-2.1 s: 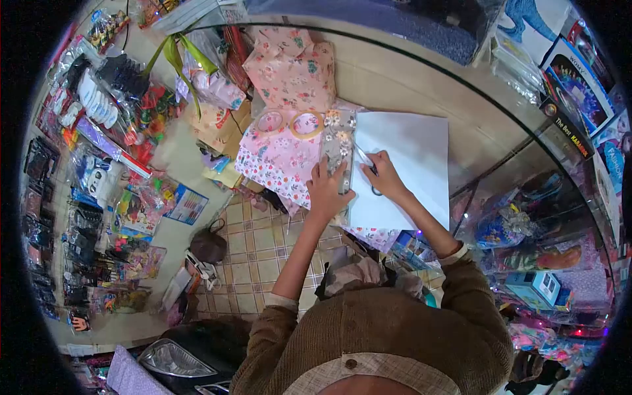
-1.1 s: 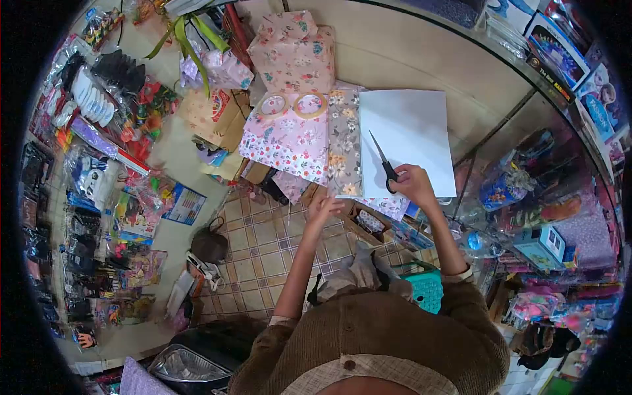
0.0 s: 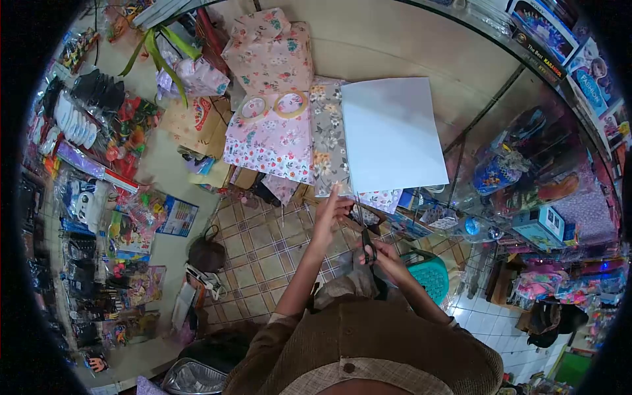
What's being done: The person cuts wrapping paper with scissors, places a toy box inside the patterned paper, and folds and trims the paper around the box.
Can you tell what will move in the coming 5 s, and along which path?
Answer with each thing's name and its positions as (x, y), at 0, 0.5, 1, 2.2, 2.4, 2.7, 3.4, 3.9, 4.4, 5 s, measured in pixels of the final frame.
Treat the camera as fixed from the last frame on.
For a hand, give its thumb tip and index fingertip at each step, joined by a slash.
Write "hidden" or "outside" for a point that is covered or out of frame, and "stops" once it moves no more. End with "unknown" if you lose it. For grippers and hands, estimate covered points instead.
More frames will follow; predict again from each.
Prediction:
black-handled scissors: (364, 232) (358, 223) (364, 225) (358, 213) (358, 211) (356, 211) (355, 207) (352, 207) (351, 206) (363, 224)
left hand: (341, 190)/(345, 198) (340, 191)/(345, 199) (336, 190)/(340, 198) (336, 193)/(339, 202) (335, 193)/(339, 202) (335, 193)/(338, 202) (334, 194)/(337, 201) (333, 195)/(335, 203) (331, 196)/(334, 203) (318, 193)/(322, 194)
right hand: (367, 247)/(359, 245) (361, 239)/(351, 236) (368, 240)/(355, 237) (357, 230)/(349, 229) (356, 226)/(349, 226) (353, 223)/(347, 224) (353, 223)/(346, 222) (350, 219)/(345, 220) (349, 217)/(342, 215) (367, 238)/(362, 237)

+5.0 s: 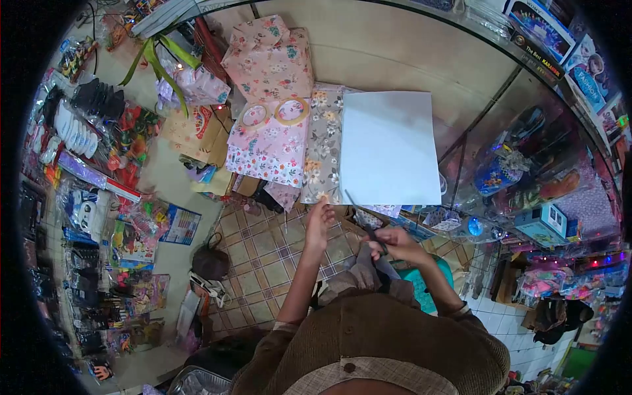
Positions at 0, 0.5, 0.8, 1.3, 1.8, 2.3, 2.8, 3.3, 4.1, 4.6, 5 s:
black-handled scissors: (367, 229) (384, 133) (380, 129) stops
grey floral wrapping paper with white back: (373, 147) (367, 149) (364, 148) (357, 151) (360, 151) (362, 150) (369, 144) (368, 144) (368, 145) (367, 144) (362, 156)
left hand: (321, 199)/(326, 201) (292, 197)/(300, 189) (280, 194)/(292, 186) (283, 185)/(295, 178) (303, 182)/(305, 183) (304, 183)/(305, 182) (304, 184)/(305, 184) (297, 184)/(302, 181) (293, 184)/(299, 179) (314, 189)/(310, 185) (307, 187)/(302, 182)
right hand: (372, 243)/(367, 242) (402, 147)/(395, 134) (355, 161)/(339, 141) (339, 184)/(307, 171) (336, 191)/(311, 181) (337, 198)/(317, 182) (336, 193)/(320, 182) (335, 188)/(319, 180) (336, 190)/(324, 182) (338, 197)/(322, 185) (351, 132)/(342, 122)

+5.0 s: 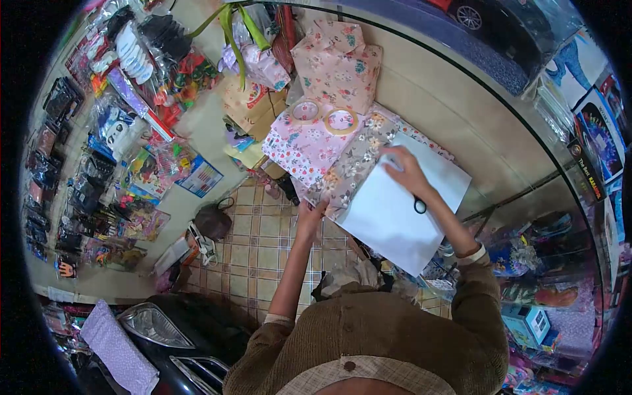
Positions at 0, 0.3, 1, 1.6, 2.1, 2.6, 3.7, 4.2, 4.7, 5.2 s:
grey floral wrapping paper with white back: (388, 192) (381, 189) (379, 194) (374, 192) (373, 192) (374, 191) (388, 188) (386, 193) stops
left hand: (327, 199)/(324, 192) (320, 197)/(318, 193) (325, 197)/(319, 192) (324, 195)/(318, 186) (321, 194)/(317, 186) (311, 191)/(299, 185) (331, 176)/(324, 147) (334, 182)/(328, 152) (336, 184)/(330, 152) (347, 203)/(344, 172)
right hand: (387, 166)/(383, 152) (395, 129)/(401, 117) (376, 131)/(374, 120) (381, 133)/(373, 120) (376, 135)/(366, 125) (386, 116)/(389, 109) (350, 200)/(345, 179) (354, 191)/(346, 176) (355, 192)/(346, 176) (384, 187)/(379, 177)

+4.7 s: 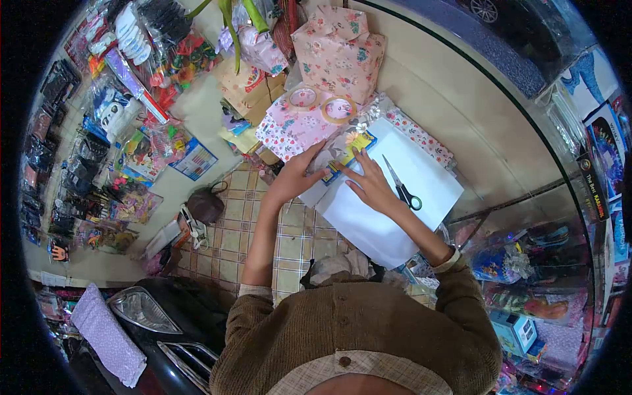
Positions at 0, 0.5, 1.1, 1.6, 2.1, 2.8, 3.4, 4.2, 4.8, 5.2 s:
grey floral wrapping paper with white back: (380, 188) (382, 190) (384, 189) (382, 187) (372, 177) (370, 170) (371, 172) (362, 182) (374, 182) (375, 184)
left hand: (328, 174)/(324, 141) (338, 195)/(337, 163) (347, 167)/(340, 151) (341, 147)/(339, 145) (333, 146)/(332, 136) (323, 150)/(320, 135) (323, 150)/(316, 133) (323, 151)/(317, 140) (322, 155)/(317, 146) (317, 163)/(313, 153)
right hand: (348, 184)/(340, 167) (378, 180)/(374, 170) (367, 166)/(364, 165) (362, 156)/(360, 159) (358, 140)/(354, 144) (337, 138)/(335, 139) (335, 139)/(333, 138) (350, 127)/(334, 117) (360, 122)/(345, 115) (363, 123)/(352, 118)

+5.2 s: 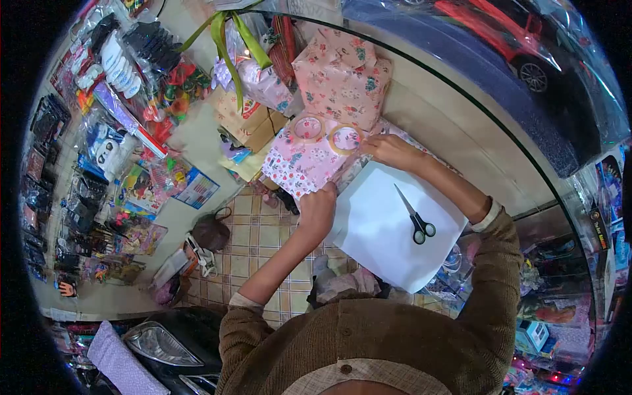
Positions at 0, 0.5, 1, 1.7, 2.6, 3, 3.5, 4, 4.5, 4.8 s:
grey floral wrapping paper with white back: (391, 217) (389, 216) (391, 210) (392, 212) (388, 211) (387, 208) (398, 209) (400, 210) (407, 203) (406, 203)
left hand: (331, 200)/(326, 191) (335, 204)/(331, 193) (352, 213)/(342, 190) (352, 216)/(345, 169) (350, 214)/(347, 173) (350, 213)/(356, 178) (356, 210)/(363, 175) (365, 214)/(362, 175) (376, 209)/(372, 170) (370, 211)/(373, 179)
right hand: (375, 156)/(363, 151) (367, 174)/(355, 167) (371, 184)/(365, 178) (372, 186)/(362, 179) (371, 193)/(364, 187) (362, 224)/(365, 197) (376, 223)/(376, 195) (378, 224)/(376, 195) (387, 217)/(385, 189) (388, 215)/(385, 188)

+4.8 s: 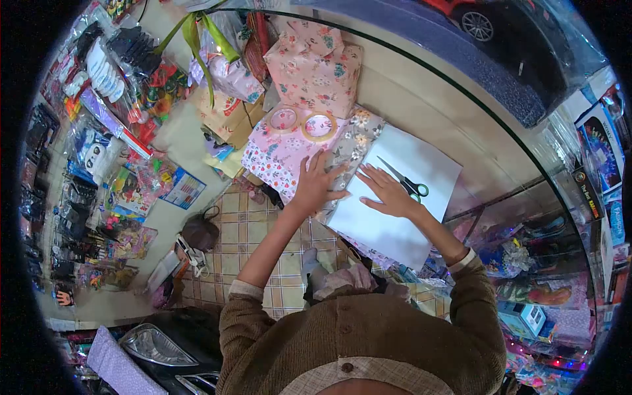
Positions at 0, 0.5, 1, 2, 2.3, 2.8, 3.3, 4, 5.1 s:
grey floral wrapping paper with white back: (382, 187) (383, 189) (381, 191) (374, 185) (370, 180) (371, 179) (370, 177) (370, 178) (367, 182)
left hand: (345, 196)/(346, 164) (343, 187)/(344, 163) (341, 185)/(346, 174) (315, 172)/(335, 163) (295, 179)/(323, 173) (297, 182)/(323, 169) (300, 183)/(324, 169) (303, 192)/(322, 171) (294, 203)/(294, 194)
right hand: (364, 200)/(360, 172) (361, 199)/(359, 172) (360, 199)/(359, 172) (323, 212)/(317, 189) (327, 209)/(320, 189) (324, 215)/(326, 195) (323, 210)/(323, 185) (317, 212)/(323, 182) (311, 215)/(305, 191)

